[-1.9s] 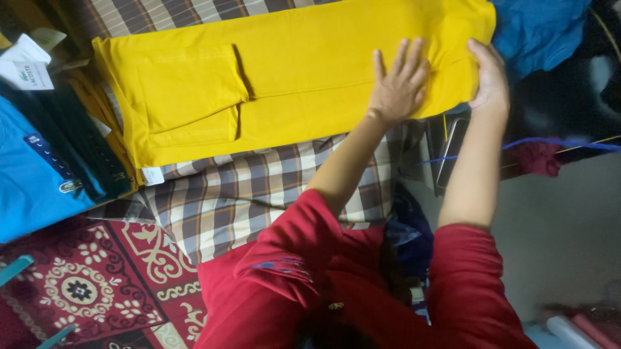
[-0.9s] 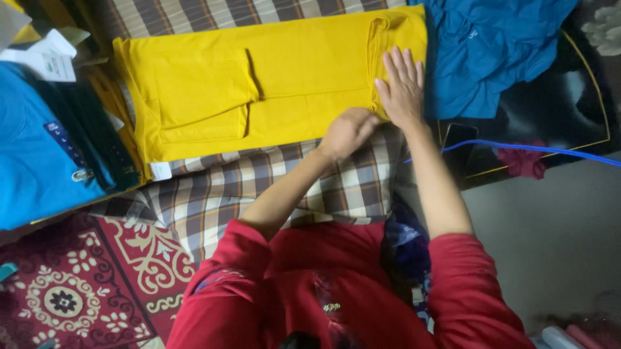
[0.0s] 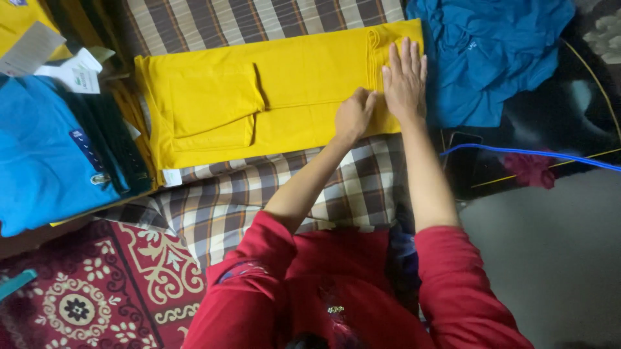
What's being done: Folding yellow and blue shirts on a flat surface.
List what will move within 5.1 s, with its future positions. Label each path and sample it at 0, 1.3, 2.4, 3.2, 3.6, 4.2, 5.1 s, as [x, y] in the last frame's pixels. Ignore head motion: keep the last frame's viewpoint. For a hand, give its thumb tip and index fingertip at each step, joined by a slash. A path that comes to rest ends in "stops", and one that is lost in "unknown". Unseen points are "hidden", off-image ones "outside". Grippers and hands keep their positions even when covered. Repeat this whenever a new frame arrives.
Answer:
left hand: [374, 94]/[368, 99] [334, 60]/[315, 35] [209, 109]/[183, 92] [213, 109]/[189, 92] [220, 106]/[194, 90] [296, 71]/[279, 46] [361, 103]/[352, 74]
right hand: [384, 66]/[393, 42] [364, 54]/[374, 28] [262, 76]/[260, 50] [263, 121]/[257, 99] [364, 65]/[379, 38] [364, 34]/[376, 7] [380, 74]/[388, 50]

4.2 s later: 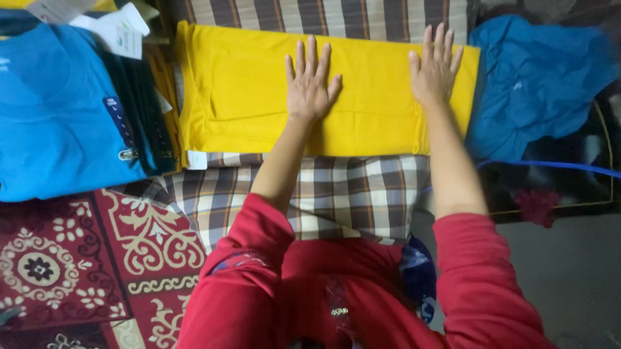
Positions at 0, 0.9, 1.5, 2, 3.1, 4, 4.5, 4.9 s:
yellow T-shirt: [326, 95] [326, 95] [319, 83] [293, 76] [292, 84] [319, 84] stops
left hand: [339, 75]/[325, 44] [398, 121]/[393, 90] [394, 145]/[391, 131] [372, 78]/[358, 75] [381, 144]/[378, 135] [281, 65]/[257, 39] [272, 39]/[242, 15] [270, 36]/[241, 12]
right hand: [411, 52]/[428, 28] [419, 95]/[432, 73] [461, 101]/[473, 99] [429, 86]/[427, 77] [390, 49]/[405, 45] [364, 58]/[374, 29] [357, 38]/[367, 10] [388, 80]/[402, 55]

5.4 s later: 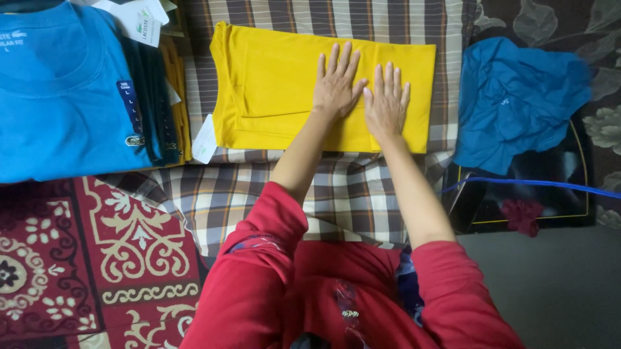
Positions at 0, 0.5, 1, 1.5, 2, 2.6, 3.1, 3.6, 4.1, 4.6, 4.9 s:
yellow T-shirt: [324, 93] [324, 93] [324, 93] [324, 93] [331, 100] [307, 103] [287, 101] [312, 99] [308, 92] [313, 96] [313, 96]
left hand: [366, 79]/[356, 51] [361, 72]/[361, 48] [308, 80]/[283, 55] [332, 129]/[311, 96] [347, 148]/[350, 135] [329, 91]/[316, 85] [243, 87]/[241, 92] [275, 84]/[273, 91] [273, 83]/[263, 91] [285, 62]/[263, 40] [298, 69]/[284, 43]
right hand: [366, 90]/[379, 66] [370, 103]/[379, 79] [370, 101]/[379, 77] [370, 104]/[380, 80] [420, 121]/[450, 113] [376, 122]/[379, 105] [350, 97]/[349, 98] [376, 84]/[390, 76] [325, 83]/[340, 62] [319, 79]/[329, 56] [321, 51]/[334, 29]

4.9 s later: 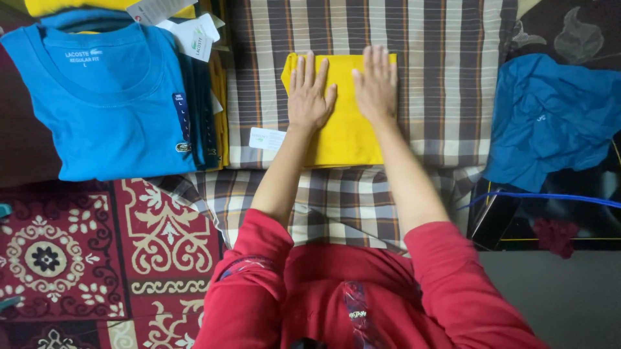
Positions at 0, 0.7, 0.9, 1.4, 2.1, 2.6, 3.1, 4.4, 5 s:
yellow T-shirt: [342, 109] [342, 109] [342, 109] [342, 109] [342, 109] [342, 109] [354, 114] [357, 105] [357, 105]
left hand: [334, 84]/[322, 58] [352, 124]/[333, 95] [343, 129]/[329, 101] [334, 151]/[323, 121] [368, 87]/[360, 62] [353, 89]/[336, 62] [351, 153]/[341, 121] [362, 140]/[347, 115] [349, 77]/[336, 52]
right hand: [357, 68]/[371, 46] [370, 104]/[382, 81] [342, 138]/[344, 112] [344, 150]/[341, 120] [371, 95]/[375, 72] [377, 92]/[387, 67] [390, 106]/[395, 89] [367, 137]/[370, 113] [354, 79]/[356, 55]

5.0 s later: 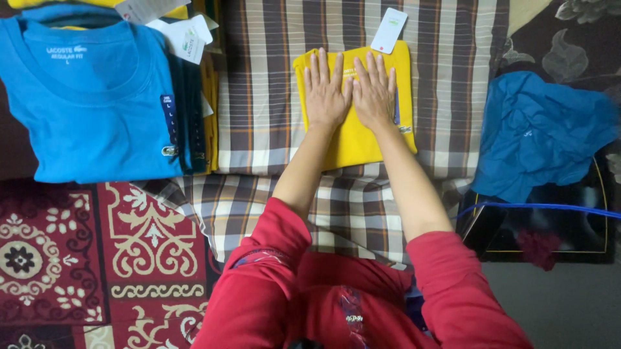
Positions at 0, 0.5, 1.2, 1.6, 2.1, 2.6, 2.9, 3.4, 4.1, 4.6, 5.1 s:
yellow T-shirt: [356, 107] [356, 107] [356, 107] [356, 107] [356, 107] [356, 107] [356, 107] [356, 107] [349, 112] [342, 108] [342, 108]
left hand: [350, 78]/[337, 54] [354, 74]/[333, 50] [319, 52]/[319, 22] [344, 91]/[318, 68] [322, 59]/[305, 38] [363, 88]/[354, 62] [349, 110]/[330, 83] [335, 128]/[314, 107] [301, 129]/[285, 108] [338, 108]/[319, 83] [331, 74]/[313, 50]
right hand: [355, 81]/[357, 57] [372, 108]/[381, 82] [370, 90]/[379, 64] [369, 92]/[377, 68] [370, 92]/[380, 67] [370, 93]/[379, 68] [370, 92]/[378, 69] [369, 93]/[375, 70] [390, 136]/[400, 123] [344, 106]/[357, 83] [351, 90]/[361, 67]

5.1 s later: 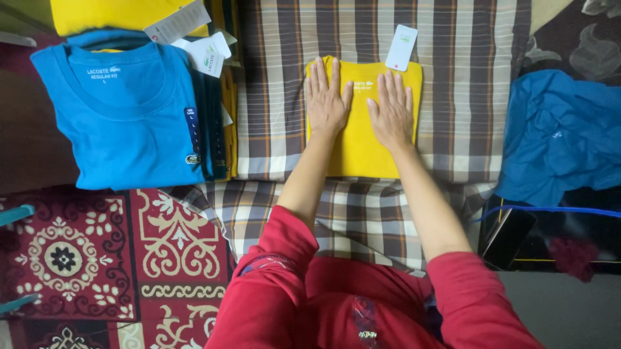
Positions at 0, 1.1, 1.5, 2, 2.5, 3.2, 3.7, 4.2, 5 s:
yellow T-shirt: [362, 119] [362, 119] [362, 119] [362, 119] [362, 119] [362, 119] [362, 119] [362, 119] [267, 117]
left hand: [350, 82]/[332, 60] [359, 88]/[340, 64] [338, 126]/[315, 105] [312, 136]/[295, 117] [355, 114]/[333, 88] [328, 61]/[317, 41] [341, 54]/[319, 39] [341, 120]/[319, 99] [196, 102]/[191, 79]
right hand: [371, 98]/[381, 74] [376, 117]/[386, 93] [376, 118]/[386, 95] [378, 118]/[388, 95] [371, 118]/[384, 94] [367, 86]/[381, 62] [378, 85]/[396, 63] [387, 94]/[398, 76] [325, 109]/[324, 79]

